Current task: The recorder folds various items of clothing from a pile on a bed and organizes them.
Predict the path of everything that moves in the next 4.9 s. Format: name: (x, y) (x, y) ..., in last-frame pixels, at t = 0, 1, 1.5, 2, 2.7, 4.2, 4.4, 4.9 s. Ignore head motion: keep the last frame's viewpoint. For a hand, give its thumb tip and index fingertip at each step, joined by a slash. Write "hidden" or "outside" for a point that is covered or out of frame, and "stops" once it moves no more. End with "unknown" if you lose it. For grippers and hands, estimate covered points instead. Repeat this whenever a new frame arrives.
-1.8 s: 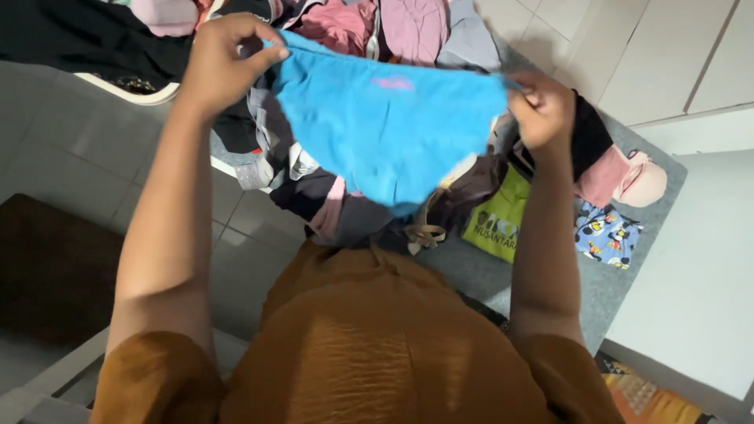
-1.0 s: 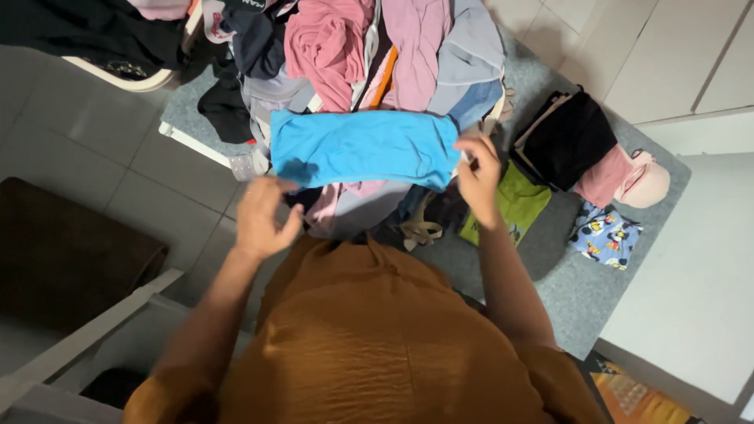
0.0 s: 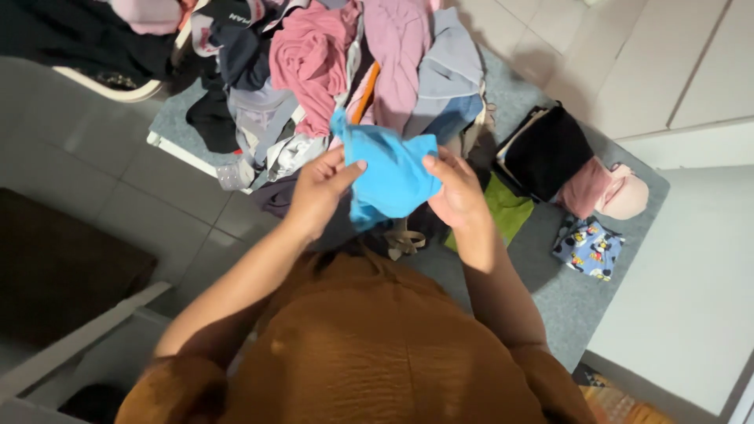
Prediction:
bright blue underwear: (389, 173) (381, 167) (388, 159) (388, 183) (388, 190) (596, 199) (585, 195) (584, 185)
left hand: (362, 167)/(369, 160) (352, 189)/(343, 193) (340, 209)/(371, 193) (354, 217)/(361, 204) (363, 201)/(347, 177) (478, 253)/(476, 243) (471, 248)/(468, 237) (462, 256)/(460, 245)
right hand: (429, 160)/(414, 145) (385, 209)/(385, 209) (381, 219)/(382, 204) (405, 215)/(403, 207) (397, 195)/(421, 166) (593, 200)/(593, 197) (566, 200)/(604, 198) (539, 201)/(545, 180)

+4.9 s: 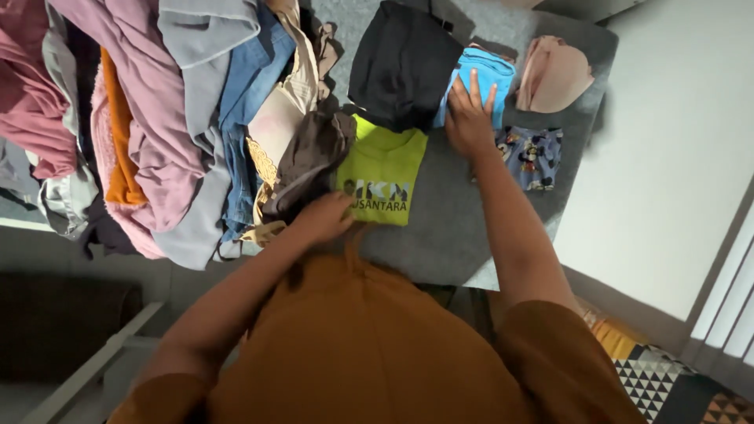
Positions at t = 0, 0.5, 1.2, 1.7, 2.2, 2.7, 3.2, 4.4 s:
gray-brown underwear: (311, 163) (319, 154) (270, 169) (162, 123) (146, 108) (10, 90) outside (142, 130)
left hand: (352, 219)/(351, 204) (333, 197)/(333, 180) (181, 193)/(174, 176) outside (88, 181)/(74, 174) outside outside outside
right hand: (447, 115)/(448, 84) (406, 149)/(407, 146) (316, 145)/(302, 128) (274, 115)/(272, 79) (175, 107)/(186, 106) (122, 86)/(148, 94) (87, 186)/(138, 193) (266, 160)/(253, 135)

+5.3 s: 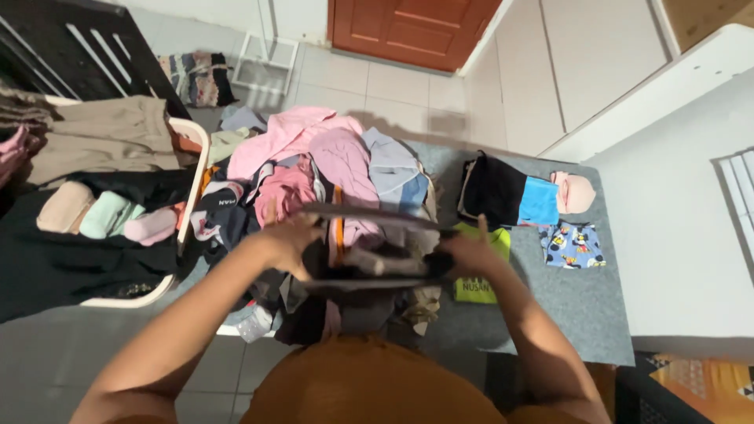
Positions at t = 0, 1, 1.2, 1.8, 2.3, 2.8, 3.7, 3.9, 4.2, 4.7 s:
gray-brown underwear: (377, 250) (387, 223) (390, 225) (381, 211) (374, 238) (370, 257) (366, 254) (366, 251) (362, 241) (356, 245)
left hand: (300, 283)/(318, 229) (287, 211)/(287, 197) (283, 215)/(278, 206) (285, 233)/(288, 222) (310, 248)/(305, 249) (319, 258)/(317, 264) (351, 218)/(350, 214) (349, 225)/(338, 207) (352, 293)/(356, 268) (298, 306)/(310, 284)
right hand: (447, 286)/(429, 254) (496, 232)/(494, 218) (500, 232)/(504, 223) (508, 239)/(507, 228) (461, 250)/(461, 243) (428, 251)/(421, 257) (385, 222)/(384, 212) (385, 225)/(390, 210) (384, 284)/(381, 260) (427, 292)/(423, 268)

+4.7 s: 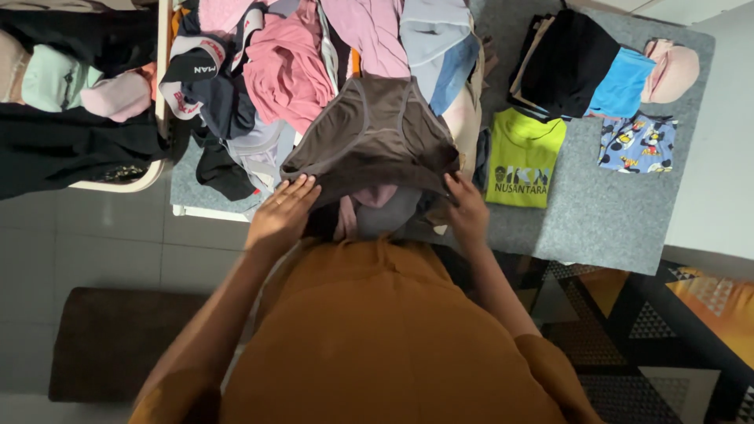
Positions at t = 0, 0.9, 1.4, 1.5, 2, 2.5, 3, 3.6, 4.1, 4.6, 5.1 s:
gray-brown underwear: (372, 141) (378, 109) (392, 113) (385, 116) (379, 135) (458, 28) (387, 127) (384, 125) (381, 124) (386, 98) (373, 87)
left hand: (302, 209)/(315, 186) (285, 71)/(276, 73) (390, 108)/(383, 78) (397, 111)/(388, 74) (397, 102)/(405, 98) (398, 84)/(382, 92) (359, 160)/(354, 159) (350, 195)/(375, 154) (361, 187)/(363, 153) (364, 113)/(345, 113) (357, 88)/(325, 73)
right hand: (448, 202)/(449, 176) (466, 71)/(465, 84) (398, 164)/(390, 169) (399, 160)/(388, 169) (445, 143)/(412, 130) (482, 81)/(487, 42) (407, 163)/(402, 169) (409, 159)/(401, 167) (391, 201)/(393, 165) (415, 91)/(412, 84) (397, 60)/(407, 58)

